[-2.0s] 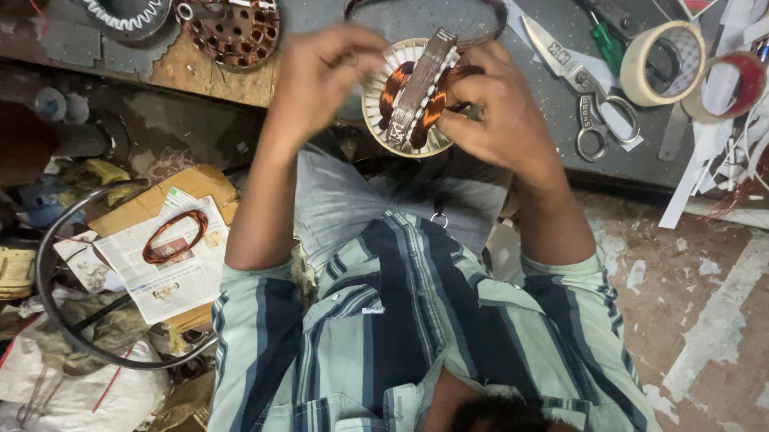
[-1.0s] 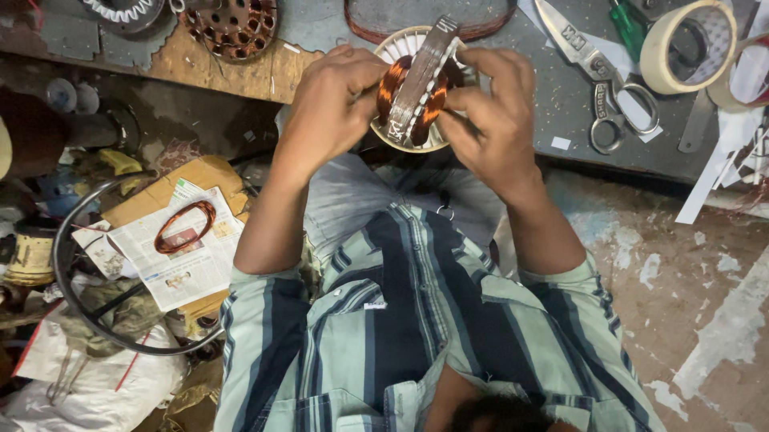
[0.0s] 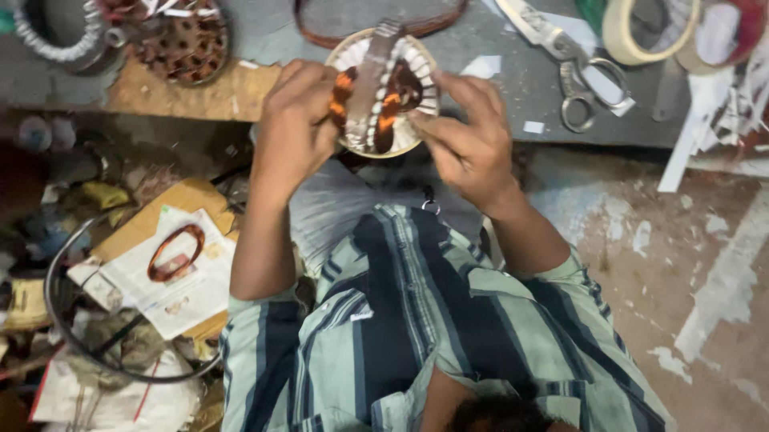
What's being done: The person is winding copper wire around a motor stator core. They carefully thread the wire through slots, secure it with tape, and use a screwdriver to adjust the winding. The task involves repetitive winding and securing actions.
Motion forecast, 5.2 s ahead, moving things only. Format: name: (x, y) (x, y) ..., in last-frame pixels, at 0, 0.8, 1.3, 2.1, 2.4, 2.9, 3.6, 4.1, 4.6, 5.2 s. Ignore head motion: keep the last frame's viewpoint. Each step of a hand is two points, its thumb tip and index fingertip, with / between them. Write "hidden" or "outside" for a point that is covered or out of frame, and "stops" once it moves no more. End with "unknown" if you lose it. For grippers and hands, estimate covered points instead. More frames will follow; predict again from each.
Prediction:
stator core with copper windings: (373, 89) (370, 89) (379, 86) (383, 91) (390, 85) (390, 81) (384, 78) (384, 77) (371, 84) (372, 88)
small white insulation paper piece: hidden (508, 106) (478, 121) (462, 133) (426, 124) hidden hidden hidden hidden hidden
left hand: (330, 117)/(340, 97) (328, 116)/(343, 99) (327, 114)/(332, 102) (323, 114)/(336, 98) (330, 110)/(335, 93) (333, 104)/(337, 87) (329, 97)/(324, 55) (358, 119)/(313, 31) (342, 102)/(372, 72) (352, 108)/(373, 87)
right hand: (426, 120)/(427, 111) (485, 144)/(506, 113) (478, 124)/(481, 103) (459, 138)/(461, 124) (434, 131)/(432, 119) (409, 112)/(410, 102) (411, 76)/(413, 64) (416, 82)/(414, 70) (406, 106)/(404, 81) (421, 112)/(406, 100)

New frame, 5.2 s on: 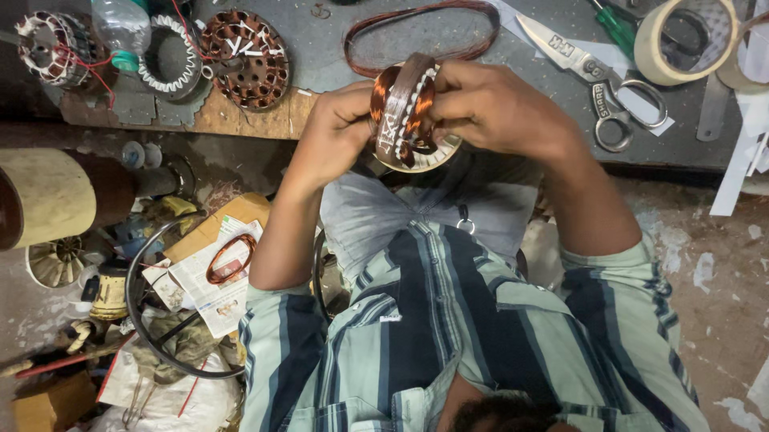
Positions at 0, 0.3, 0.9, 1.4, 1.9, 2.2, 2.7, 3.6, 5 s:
stator core with copper windings: (404, 108) (406, 110) (409, 108) (408, 113) (401, 111) (402, 116) (382, 113) (393, 122) (403, 109)
left hand: (383, 124)/(400, 105) (376, 115)/(393, 94) (382, 129)/(391, 96) (372, 129)/(382, 98) (377, 123)/(383, 101) (381, 121)/(384, 98) (349, 113)/(356, 78) (428, 211)/(426, 197) (374, 114)/(380, 94)
right hand: (445, 127)/(430, 116) (447, 115)/(442, 108) (439, 113)/(444, 103) (437, 116)/(441, 104) (433, 117)/(443, 106) (435, 122)/(442, 104) (456, 118)/(452, 101) (515, 104)/(519, 100) (430, 110)/(433, 104)

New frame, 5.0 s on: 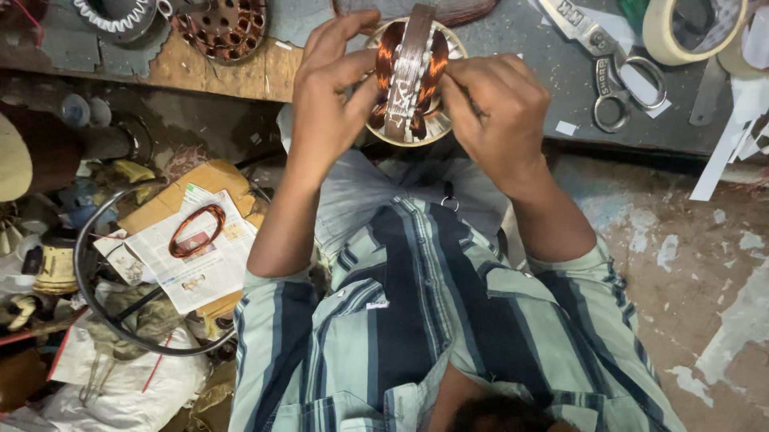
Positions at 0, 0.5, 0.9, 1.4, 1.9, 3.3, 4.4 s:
green-handled screwdriver: (635, 5) (635, 5) (635, 5) (635, 5) (635, 5) (635, 5) (562, 109)
left hand: (377, 79)/(385, 54) (376, 82)/(386, 60) (377, 80)/(385, 56) (374, 82)/(385, 66) (375, 82)/(387, 66) (438, 200)/(452, 182) (385, 80)/(384, 52)
right hand: (446, 77)/(451, 70) (443, 81)/(450, 81) (445, 83)/(450, 84) (442, 84)/(450, 84) (440, 86)/(448, 88) (475, 205)/(481, 193) (595, 137)/(610, 95)

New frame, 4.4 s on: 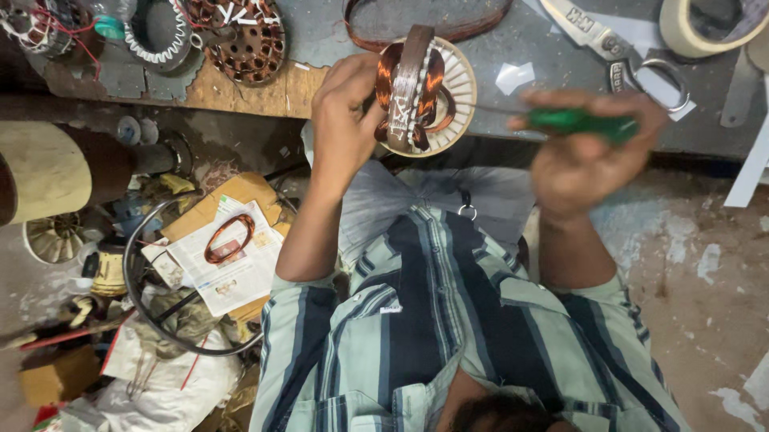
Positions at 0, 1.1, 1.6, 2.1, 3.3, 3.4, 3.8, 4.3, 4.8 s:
green-handled screwdriver: (553, 119) (463, 178) (471, 180) (463, 163) (571, 6) stops
small white insulation paper piece: hidden hidden hidden hidden (422, 207) (427, 204) (440, 206) hidden hidden
left hand: (387, 96)/(385, 71) (390, 99)/(390, 80) (389, 95)/(389, 76) (390, 96)/(389, 78) (416, 215)/(419, 195) (422, 213)/(424, 192) (425, 211)/(425, 198) (360, 97)/(357, 80) (385, 92)/(386, 75)
right hand: (583, 145)/(598, 104) (444, 180)/(463, 184) (455, 180)/(476, 180) (453, 173)/(468, 160) (424, 225)/(437, 204) (429, 217)/(439, 199) (437, 206)/(450, 197) (463, 101)/(465, 95) (448, 90)/(450, 86)

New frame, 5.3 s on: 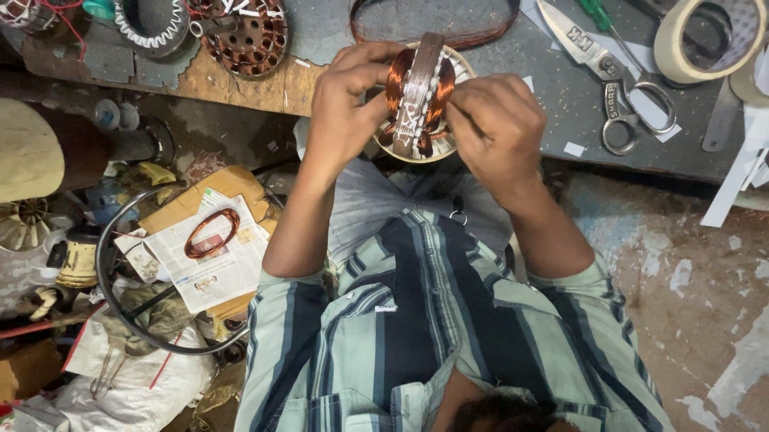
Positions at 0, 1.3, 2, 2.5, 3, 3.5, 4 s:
stator core with copper windings: (418, 95) (444, 94) (475, 72) (482, 74) (468, 78) (465, 73) (462, 80)
left hand: (396, 95)/(404, 78) (408, 152)/(413, 106) (432, 143)/(423, 103) (416, 140)/(420, 119) (450, 157)/(429, 110) (447, 154)/(419, 124) (444, 160)/(417, 145)
right hand: (449, 100)/(453, 96) (461, 122)/(468, 106) (513, 121)/(506, 105) (517, 106)/(516, 97) (455, 142)/(492, 92) (450, 144)/(481, 114) (455, 150)/(485, 148)

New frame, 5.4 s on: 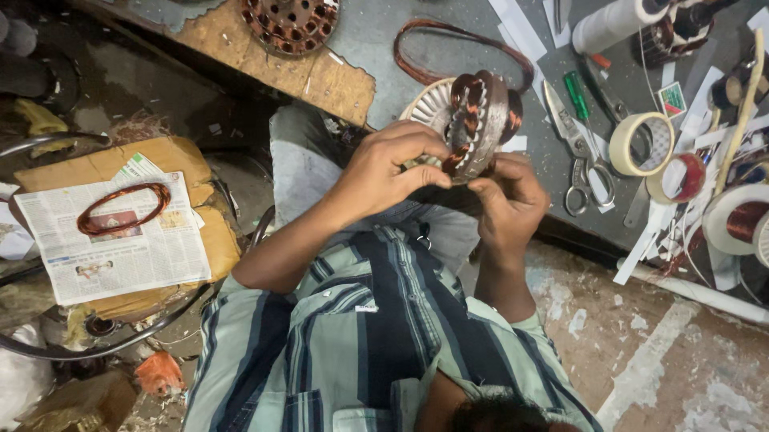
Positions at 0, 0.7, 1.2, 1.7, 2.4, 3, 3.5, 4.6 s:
stator core with copper windings: (481, 126) (479, 119) (481, 123) (501, 125) (515, 140) (518, 141) stops
long copper wire coil loop: (463, 58) (463, 58) (463, 58) (463, 58) (463, 58) (463, 58) (463, 78) (407, 9)
left hand: (447, 183)/(441, 155) (446, 164)/(444, 140) (431, 166)/(429, 145) (452, 169)/(426, 66) (417, 190)/(385, 104) (404, 204)/(364, 122) (470, 20)/(443, 24) (388, 31)/(389, 3)
right hand: (471, 180)/(488, 165) (475, 167)/(484, 160) (465, 171)/(479, 159) (454, 174)/(464, 166) (474, 191)/(491, 179) (439, 199)/(458, 187) (487, 210)/(506, 198) (574, 77)/(565, 75)

